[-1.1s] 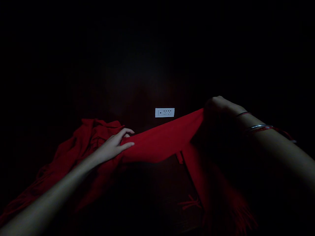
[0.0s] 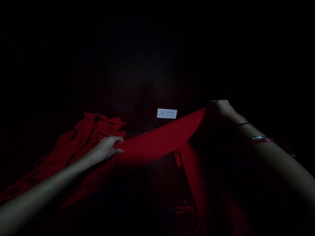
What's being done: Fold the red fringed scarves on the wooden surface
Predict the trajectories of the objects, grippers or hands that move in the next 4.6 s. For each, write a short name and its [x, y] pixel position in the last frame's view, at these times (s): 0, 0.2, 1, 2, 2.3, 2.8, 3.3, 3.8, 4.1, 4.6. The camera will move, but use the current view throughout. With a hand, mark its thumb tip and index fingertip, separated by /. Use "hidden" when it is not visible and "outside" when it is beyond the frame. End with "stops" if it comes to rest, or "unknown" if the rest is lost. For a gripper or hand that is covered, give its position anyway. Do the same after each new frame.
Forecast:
red fringed scarf: [135, 151] [133, 150] [149, 167] [147, 178] [149, 175] [160, 180] [134, 152] [130, 157] [133, 151] [138, 119]
left hand: [122, 150]/[124, 145] [106, 148]/[111, 148] [145, 169]/[145, 169] [136, 179]/[138, 172] [139, 177]/[142, 169] [139, 185]/[142, 176] unknown
right hand: [211, 107]/[208, 109] [212, 105]/[209, 106] [229, 100]/[228, 100] [220, 106]/[219, 106] [225, 100]/[223, 98] [220, 101]/[218, 100] [217, 106]/[215, 104] [207, 120]/[204, 120] [209, 121]/[207, 121] [214, 116]/[212, 115]

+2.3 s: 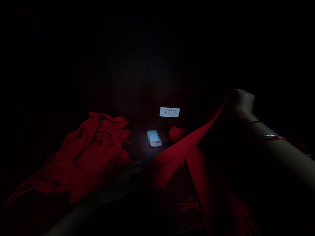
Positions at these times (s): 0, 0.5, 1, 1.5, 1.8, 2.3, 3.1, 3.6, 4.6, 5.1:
red fringed scarf: [153, 172] [163, 178] [138, 150] [134, 155] [136, 149] [141, 118] [150, 166] [148, 165] stops
left hand: [143, 174]/[145, 167] [143, 183]/[146, 174] unknown
right hand: [231, 96]/[229, 95] [226, 97]/[223, 97] [222, 102]/[220, 100] [212, 117]/[209, 117] [214, 119]/[211, 119] [219, 113]/[217, 113] [209, 150]/[208, 152] [179, 151]/[180, 142] [182, 145]/[182, 139] [177, 145]/[175, 141]

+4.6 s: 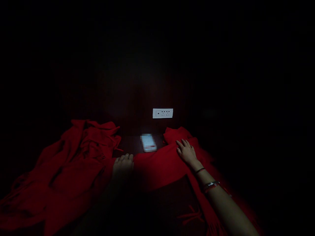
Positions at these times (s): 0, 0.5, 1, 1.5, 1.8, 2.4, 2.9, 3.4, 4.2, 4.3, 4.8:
red fringed scarf: [140, 170] [142, 170] [138, 173] [131, 163] [128, 159] [109, 154] [104, 150] [125, 157] [129, 161] [128, 161] [127, 158]
left hand: [131, 160]/[131, 159] [133, 160]/[137, 158] [132, 155]/[131, 156] [116, 148]/[114, 150] [111, 147]/[109, 149] [62, 143]/[63, 141] [56, 137]/[60, 138] [103, 136]/[99, 141] [120, 144]/[117, 147] [121, 145]/[119, 145] [138, 171]/[144, 170]
right hand: [177, 148]/[177, 141] [173, 148]/[171, 143] [147, 156]/[147, 156] [177, 144]/[175, 145] [188, 129]/[189, 130] [201, 106]/[201, 111] [202, 120]/[201, 122] [197, 128]/[196, 130] [187, 134]/[187, 135] [186, 133]/[186, 133] [182, 165]/[176, 161]

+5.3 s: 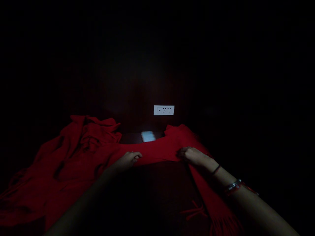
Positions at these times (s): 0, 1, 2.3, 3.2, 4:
red fringed scarf: [127, 150] [138, 152] [132, 135] [117, 134] [120, 123]
left hand: [136, 158]/[141, 157] [135, 159]/[135, 159] [113, 108]/[116, 110] [108, 101]/[111, 95] [92, 95]/[97, 96]
right hand: [180, 157]/[178, 158] [183, 153]/[182, 154] [195, 123]/[190, 121] [190, 126]/[189, 119] [196, 121]/[187, 127]

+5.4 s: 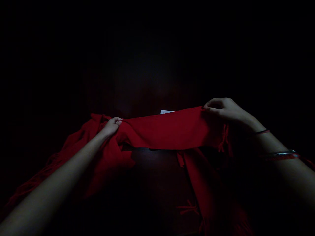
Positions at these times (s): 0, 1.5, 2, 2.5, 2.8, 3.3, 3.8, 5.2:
red fringed scarf: [140, 133] [125, 138] [134, 124] [130, 138] [125, 139] [124, 145] [121, 147] [123, 147]
left hand: [122, 122]/[123, 122] [91, 128]/[90, 129] [84, 119]/[85, 117] [76, 133]/[77, 132] [68, 135]/[67, 139] [47, 137]/[49, 136] [51, 146]/[54, 146] unknown
right hand: [208, 110]/[204, 110] [216, 117]/[215, 121] [216, 105]/[216, 106] unknown

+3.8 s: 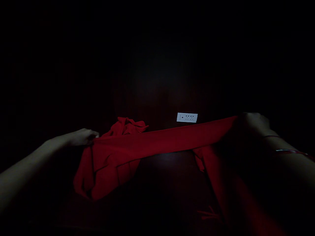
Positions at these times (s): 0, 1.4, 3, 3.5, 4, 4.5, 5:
red fringed scarf: [143, 146] [143, 147] [147, 132] [145, 152] [145, 156] [147, 156] [148, 157]
right hand: [242, 120]/[241, 121] [230, 133]/[228, 135] [227, 137]/[225, 136] [230, 154]/[226, 153] [218, 152]/[217, 154] [180, 165]/[179, 158] [175, 166]/[175, 159]

